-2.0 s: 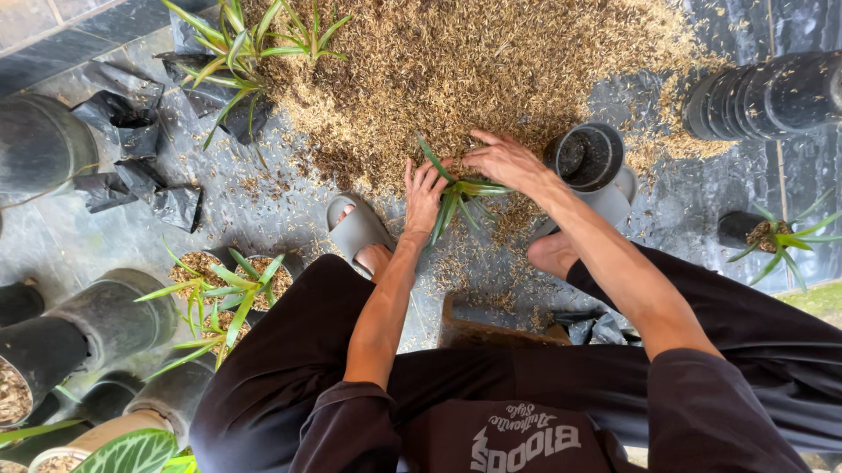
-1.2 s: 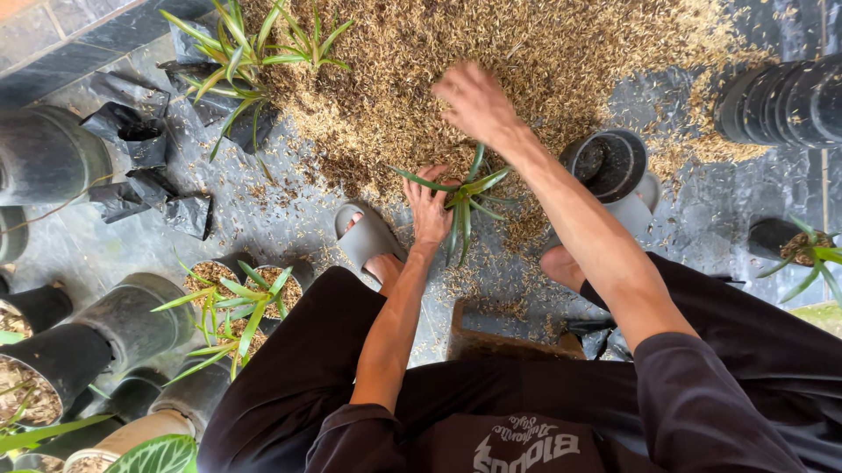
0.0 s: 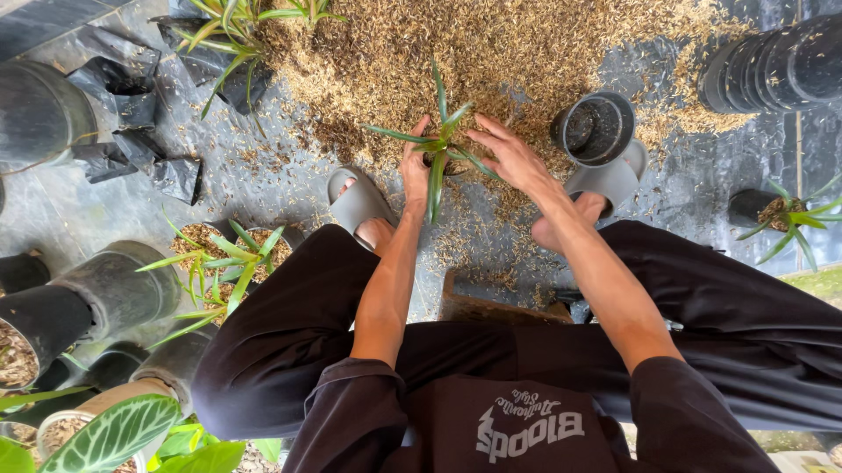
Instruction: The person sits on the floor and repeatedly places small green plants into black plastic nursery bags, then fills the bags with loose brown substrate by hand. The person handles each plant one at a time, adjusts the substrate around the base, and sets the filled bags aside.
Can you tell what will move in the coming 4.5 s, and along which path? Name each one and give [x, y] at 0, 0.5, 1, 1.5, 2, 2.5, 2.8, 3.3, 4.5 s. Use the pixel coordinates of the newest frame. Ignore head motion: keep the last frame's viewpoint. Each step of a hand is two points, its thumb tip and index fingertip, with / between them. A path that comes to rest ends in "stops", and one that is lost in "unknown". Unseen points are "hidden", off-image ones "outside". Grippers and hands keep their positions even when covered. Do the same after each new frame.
left hand: [449, 158]/[444, 143] [449, 151]/[434, 123] [450, 157]/[453, 137] [450, 163]/[454, 139] [462, 163]/[446, 126] [463, 147]/[438, 120] [465, 153]/[432, 115] [459, 159]/[453, 136] [436, 146]/[430, 107]
right hand: [472, 159]/[471, 122] [479, 187]/[474, 160] [474, 202]/[467, 161] [487, 160]/[488, 123] [497, 157]/[502, 110] [481, 185]/[494, 168] [473, 185]/[483, 152] [451, 206]/[454, 169] [474, 123]/[477, 87]

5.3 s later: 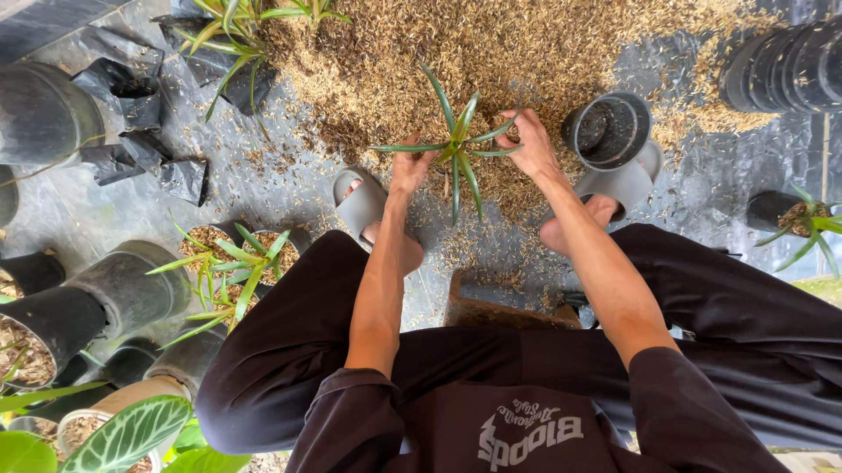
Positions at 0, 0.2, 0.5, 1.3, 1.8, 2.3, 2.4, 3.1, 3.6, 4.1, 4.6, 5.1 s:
long-leaved dark green plant: [457, 146] [456, 147] [461, 143] [463, 142] [463, 147] [463, 147] [463, 147] [463, 157] [465, 164] [420, 134] [98, 161] [177, 191]
small black plastic pot: [460, 154] [459, 157] [462, 158] [465, 158] [465, 157] [465, 157] [465, 157] [466, 161] [468, 168] [422, 148] [300, 172] [194, 192]
left hand: [435, 149]/[421, 131] [433, 152]/[424, 138] [438, 151]/[424, 140] [441, 157]/[433, 147] [450, 153]/[450, 122] [448, 157]/[448, 137] [433, 151]/[425, 126] [433, 150]/[429, 152] [439, 159]/[438, 159] [392, 143]/[392, 141] [93, 155]/[98, 159] [209, 194]/[213, 188]
right hand: [497, 141]/[500, 118] [486, 153]/[492, 115] [494, 166]/[492, 144] [483, 174]/[485, 147] [503, 149]/[481, 119] [474, 132]/[469, 92] [513, 110]/[516, 89] [491, 145]/[491, 142] [491, 149]/[493, 147] [504, 148]/[494, 150] [465, 189]/[463, 187] [446, 190]/[446, 189]

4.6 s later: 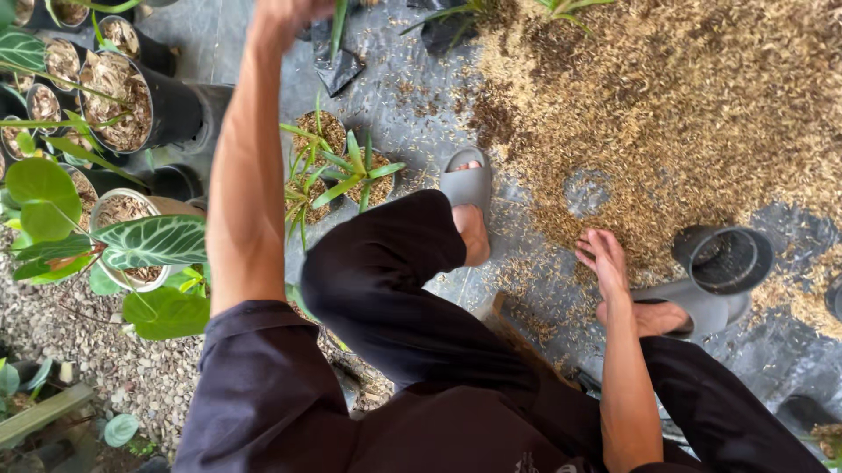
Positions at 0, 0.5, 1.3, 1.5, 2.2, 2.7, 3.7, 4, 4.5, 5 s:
long-leaved dark green plant: [338, 20] [357, 82] [372, 74] stops
small black plastic pot: [466, 131] [363, 92] [382, 81] stops
small black plastic pot: [725, 259] [725, 259] [725, 259] [725, 259] [720, 173] [567, 287] [647, 168] [640, 181] [642, 183] [652, 173]
left hand: [331, 13]/[329, 19] [373, 102]/[376, 99] [477, 76]/[484, 69] [568, 76]/[571, 60] [726, 170]/[725, 164] [643, 146]/[621, 147] [629, 167]/[612, 156] [620, 187]/[614, 166] [611, 190]/[612, 163] [561, 78]/[554, 67]
right hand: [593, 232]/[588, 230] [578, 223]/[574, 222] [687, 223]/[690, 218] outside [805, 222]/outside [600, 289]/[600, 279] [637, 202]/[643, 196] [660, 205]/[669, 196] [634, 190]/[628, 169] [705, 131]/[781, 96]

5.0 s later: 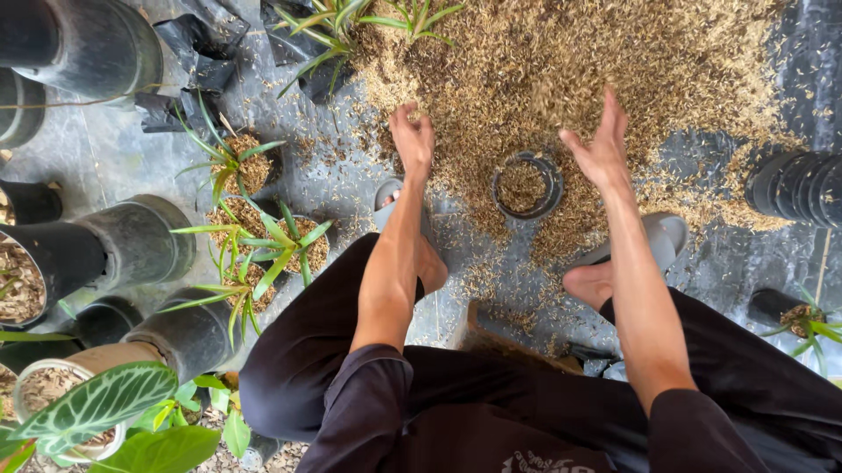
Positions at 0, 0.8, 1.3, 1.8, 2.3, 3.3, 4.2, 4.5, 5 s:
small black plastic pot: [526, 185] [526, 185] [526, 185] [526, 185] [519, 170] [530, 168] stops
small light green plant: [416, 29] [428, 84] [538, 177] [532, 185] [523, 180] [520, 179] [524, 178] [526, 181] [532, 177]
left hand: [422, 115]/[413, 106] [446, 90]/[441, 89] [531, 188]/[534, 177] [520, 190]/[521, 183] [513, 181]/[519, 173] [514, 188]/[517, 179] stops
right hand: [556, 134]/[604, 90] [560, 173]/[556, 167] [583, 200]/[585, 191] [717, 122]/[723, 96] [545, 179]/[541, 183] [556, 147]/[566, 125] [570, 167]/[566, 136] [558, 167]/[558, 126] [556, 175]/[552, 156]

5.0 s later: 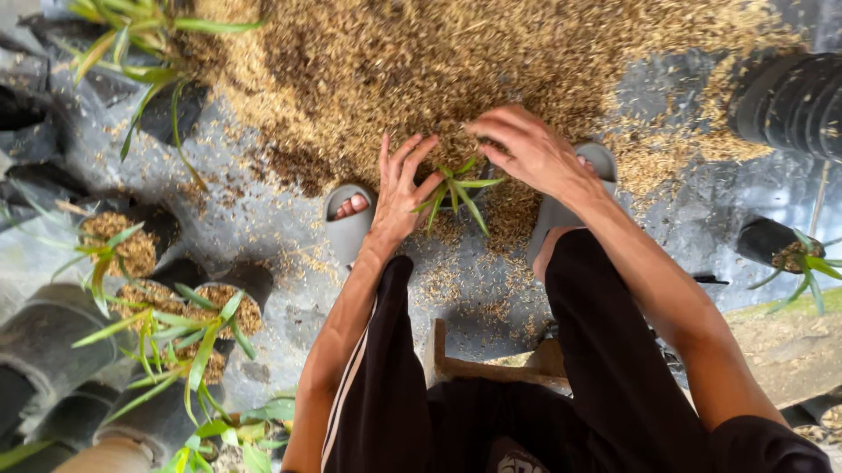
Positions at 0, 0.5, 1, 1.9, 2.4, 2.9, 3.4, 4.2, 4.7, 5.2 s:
small light green plant: [451, 181] [455, 177] [434, 181] [414, 166] [418, 165] [422, 164] [425, 165] [421, 166] [420, 165] [428, 161]
left hand: [444, 188]/[441, 179] [440, 189]/[445, 167] [436, 184]/[426, 175] [426, 172]/[409, 164] [424, 177]/[415, 165] [428, 175]/[419, 163] [432, 177]/[420, 162] [422, 172]/[419, 161] [423, 173]/[419, 157] [432, 166]/[423, 150]
right hand: [481, 161]/[471, 139] [485, 126]/[472, 97] [457, 120]/[421, 106] [442, 180]/[425, 149] [433, 215]/[427, 181] [443, 210]/[431, 186] [440, 208]/[430, 186] [451, 215]/[442, 192] [447, 218]/[442, 187] [448, 210]/[450, 178]

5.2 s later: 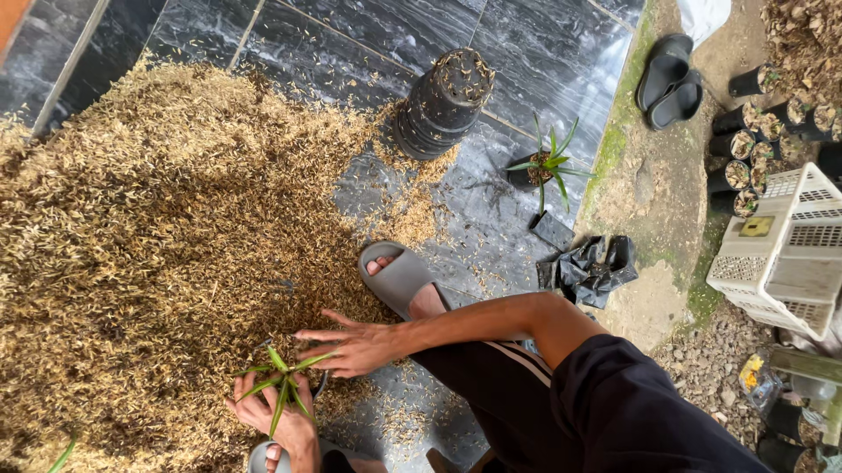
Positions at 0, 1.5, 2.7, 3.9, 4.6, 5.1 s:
left hand: [293, 371]/[273, 373] [317, 380]/[263, 390] [290, 380]/[274, 379] [308, 379]/[284, 374] [316, 386]/[279, 376] [302, 368]/[285, 367]
right hand: [334, 380]/[310, 364] [281, 351]/[260, 351] unknown

